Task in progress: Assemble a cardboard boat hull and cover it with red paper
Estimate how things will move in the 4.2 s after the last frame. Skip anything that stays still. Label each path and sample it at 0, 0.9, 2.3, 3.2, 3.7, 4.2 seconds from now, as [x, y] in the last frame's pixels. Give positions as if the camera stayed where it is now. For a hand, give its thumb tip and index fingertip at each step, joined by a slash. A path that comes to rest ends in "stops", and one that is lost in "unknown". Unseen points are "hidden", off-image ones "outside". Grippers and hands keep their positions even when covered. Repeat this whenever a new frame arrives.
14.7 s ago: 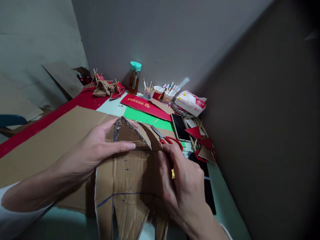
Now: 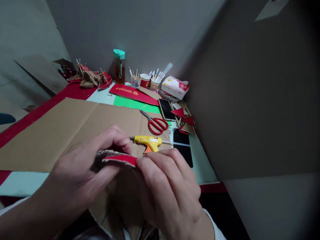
red and brown cardboard boat hull: [122, 195] [118, 168] [121, 192] [120, 195] [121, 195] [122, 202]
left hand: [123, 153]/[127, 158] [124, 126]/[134, 123] [126, 157]/[133, 154] [130, 153]/[139, 157] [122, 151]/[126, 149] unknown
right hand: [145, 175]/[135, 162] [143, 138]/[138, 142] [145, 161]/[136, 174] [142, 162]/[135, 182] [146, 161]/[141, 161] [148, 170]/[139, 173]

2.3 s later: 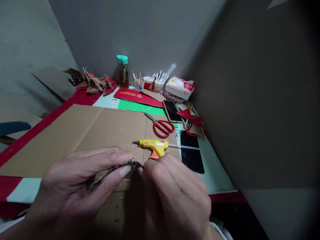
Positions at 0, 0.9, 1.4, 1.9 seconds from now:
red and brown cardboard boat hull: [124, 208] [123, 212] [125, 210] [125, 219]
left hand: [129, 166]/[137, 163] [134, 162]/[143, 166] [125, 158]/[130, 156] unknown
right hand: [150, 170]/[140, 186] [147, 171]/[140, 194] [152, 170]/[146, 169] [154, 180]/[144, 183]

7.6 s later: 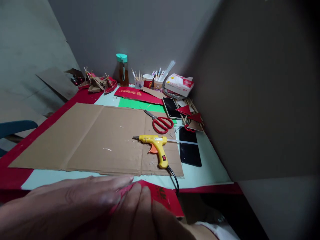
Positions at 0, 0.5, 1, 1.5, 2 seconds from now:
red and brown cardboard boat hull: hidden hidden [85, 192] [38, 172] [90, 143]

